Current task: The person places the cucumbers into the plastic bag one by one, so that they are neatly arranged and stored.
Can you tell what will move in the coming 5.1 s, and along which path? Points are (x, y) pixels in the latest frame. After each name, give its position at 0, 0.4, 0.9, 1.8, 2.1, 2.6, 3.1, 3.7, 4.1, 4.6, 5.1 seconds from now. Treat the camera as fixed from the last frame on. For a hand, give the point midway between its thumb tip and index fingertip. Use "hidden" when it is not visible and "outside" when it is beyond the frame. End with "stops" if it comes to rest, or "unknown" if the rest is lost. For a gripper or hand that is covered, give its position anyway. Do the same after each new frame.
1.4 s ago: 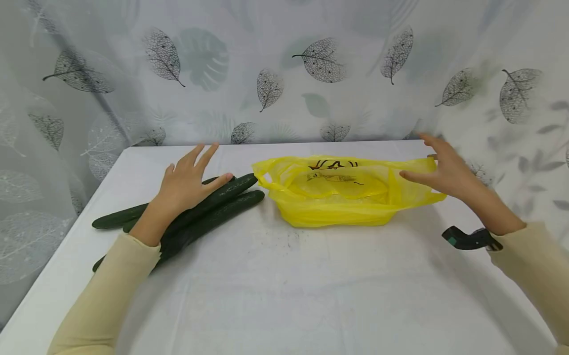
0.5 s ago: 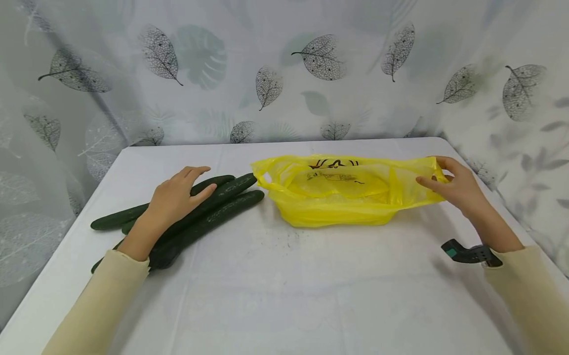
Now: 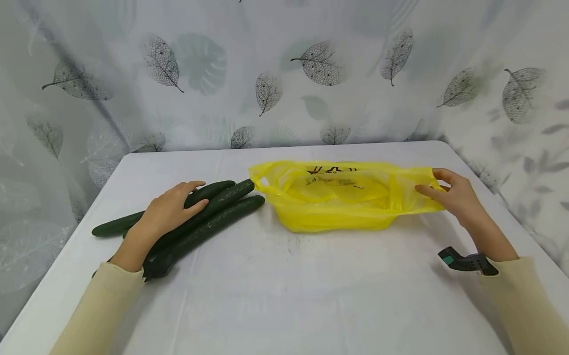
cucumber with a curved tip: (174, 211) (174, 211) (174, 211) (175, 203) (176, 203) (179, 200) (182, 194) (193, 185) (200, 178) (213, 168) (227, 162)
left hand: (208, 193) (202, 197) (199, 199) (200, 189) (202, 187) (206, 184) (212, 178) (223, 167) (233, 161) (244, 151) (259, 146)

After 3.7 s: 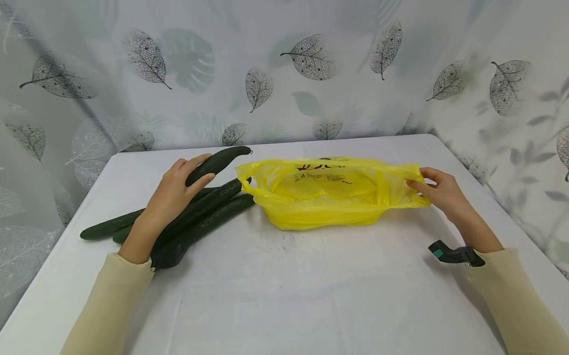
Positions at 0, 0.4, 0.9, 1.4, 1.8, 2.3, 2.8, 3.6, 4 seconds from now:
cucumber with a curved tip: (183, 184) (191, 178) (203, 167) (217, 161) (233, 154) (258, 150) (285, 152) (326, 155) (345, 151)
left hand: (214, 166) (224, 159) (235, 149) (250, 144) (267, 142) (294, 142) (323, 145) (367, 153) (386, 151)

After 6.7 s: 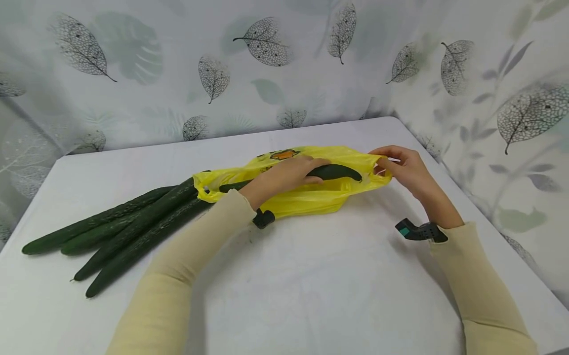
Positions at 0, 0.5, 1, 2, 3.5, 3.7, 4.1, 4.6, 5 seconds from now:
left hand: (328, 173) (325, 178) (320, 182) (303, 181) (261, 191) (247, 197) (222, 194) (198, 195) (191, 196)

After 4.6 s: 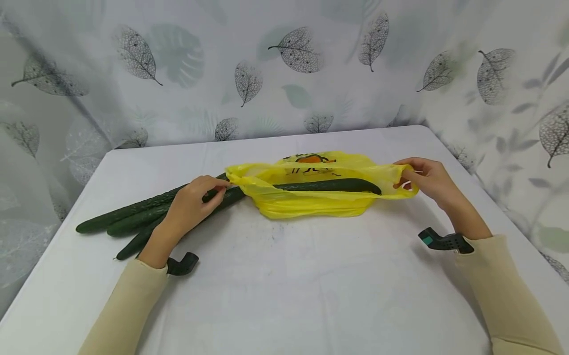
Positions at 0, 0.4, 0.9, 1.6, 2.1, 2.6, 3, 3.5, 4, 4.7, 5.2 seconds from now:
long dark green cucumber: (172, 214) (172, 214) (174, 212) (173, 211) (177, 201) (178, 198) (177, 193) (190, 181) (223, 175) (262, 181) (283, 182)
left hand: (229, 190) (222, 191) (214, 187) (208, 190) (206, 182) (210, 180) (212, 174) (227, 166) (260, 168) (299, 180) (319, 183)

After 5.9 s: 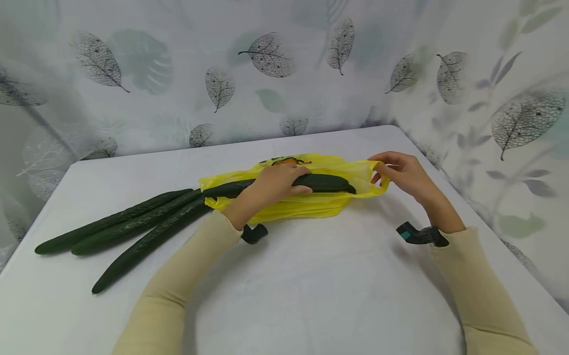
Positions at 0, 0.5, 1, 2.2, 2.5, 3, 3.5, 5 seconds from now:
long dark green cucumber: (275, 184) (291, 184) (299, 178) (289, 178) stops
left hand: (313, 183) (327, 182) (331, 178) (319, 174) (316, 174) (314, 175) (312, 179) (247, 158)

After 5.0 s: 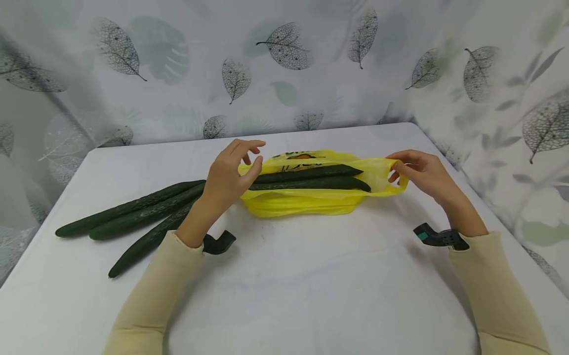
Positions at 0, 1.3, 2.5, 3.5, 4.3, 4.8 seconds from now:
long dark green cucumber: (164, 228) (164, 228) (166, 222) (158, 217) (145, 200) (157, 187)
left hand: (264, 152) (201, 187) (201, 209) (197, 196) (179, 179) (193, 165)

